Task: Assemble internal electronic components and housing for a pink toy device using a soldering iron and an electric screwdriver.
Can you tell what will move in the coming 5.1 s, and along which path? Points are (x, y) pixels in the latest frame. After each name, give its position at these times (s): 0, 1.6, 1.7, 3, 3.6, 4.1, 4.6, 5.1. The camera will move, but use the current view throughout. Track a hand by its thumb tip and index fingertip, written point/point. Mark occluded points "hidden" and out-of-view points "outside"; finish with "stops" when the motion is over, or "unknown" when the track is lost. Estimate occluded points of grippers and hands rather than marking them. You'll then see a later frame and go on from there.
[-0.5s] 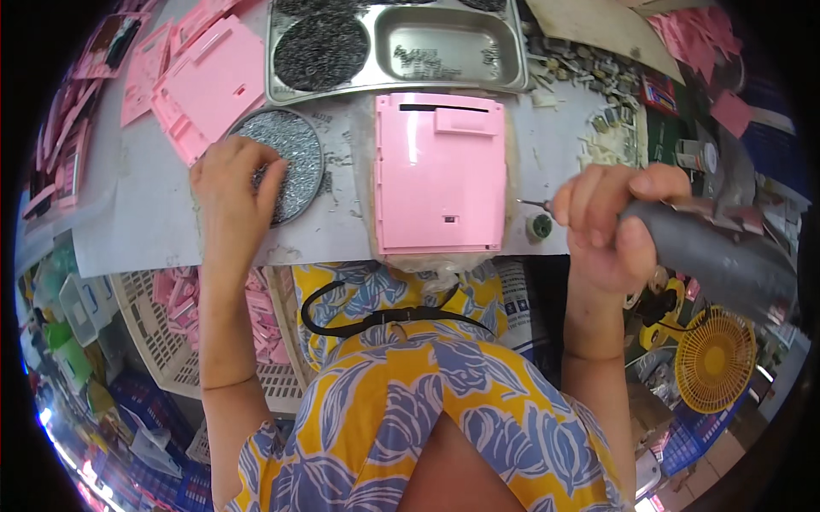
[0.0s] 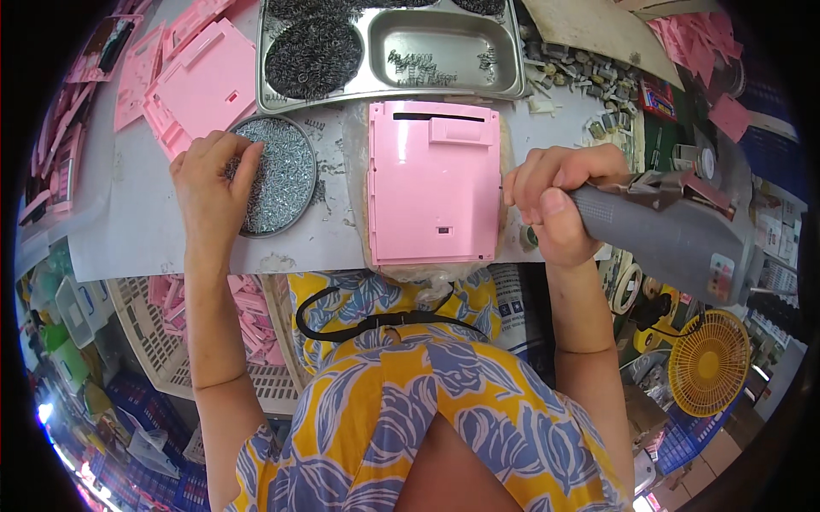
gray electric screwdriver: (647, 232) (642, 101) (641, 102) (486, 11) (412, 98) (418, 129) (478, 128) (413, 204)
left hand: (258, 147)/(248, 153) (446, 200)/(423, 197) (446, 201)/(424, 196) (276, 167)/(263, 174) (370, 187)/(358, 181) (366, 190)/(351, 180) (287, 167)/(274, 175) (373, 214)/(363, 209)
right hand: (544, 196)/(568, 175) (558, 81)/(566, 60) (548, 81)/(556, 64) (359, 59)/(366, 34) (339, 169)/(337, 82) (334, 191)/(345, 101) (337, 175)/(362, 138) (340, 267)/(346, 152)

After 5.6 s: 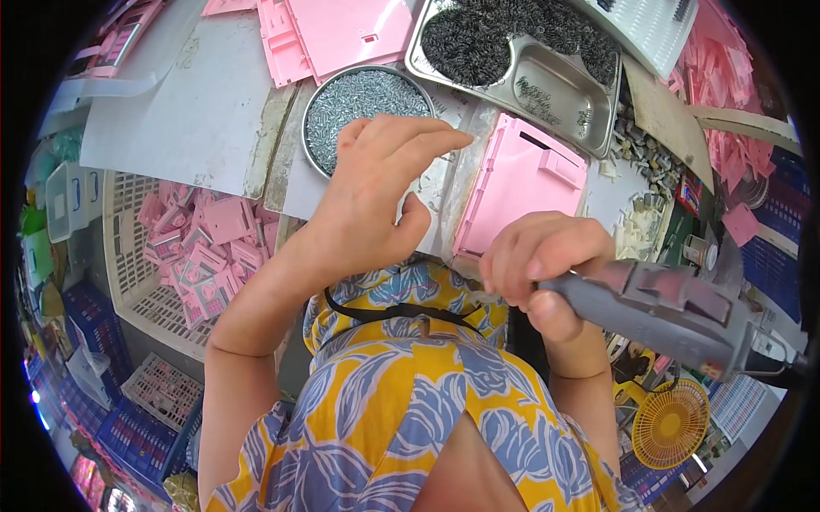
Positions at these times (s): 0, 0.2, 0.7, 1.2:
gray electric screwdriver: (641, 310) (603, 344) (749, 295) (746, 276)
pink plastic toy housing: (523, 189) (523, 189) (526, 223) (189, 326)
left hand: (412, 195)/(470, 147) (421, 189)/(473, 148) (563, 185)/(582, 159) (172, 267)/(162, 248)
right hand: (523, 306)/(538, 271) (476, 301)/(500, 281) (780, 323)/(789, 268) (732, 278)/(726, 223)

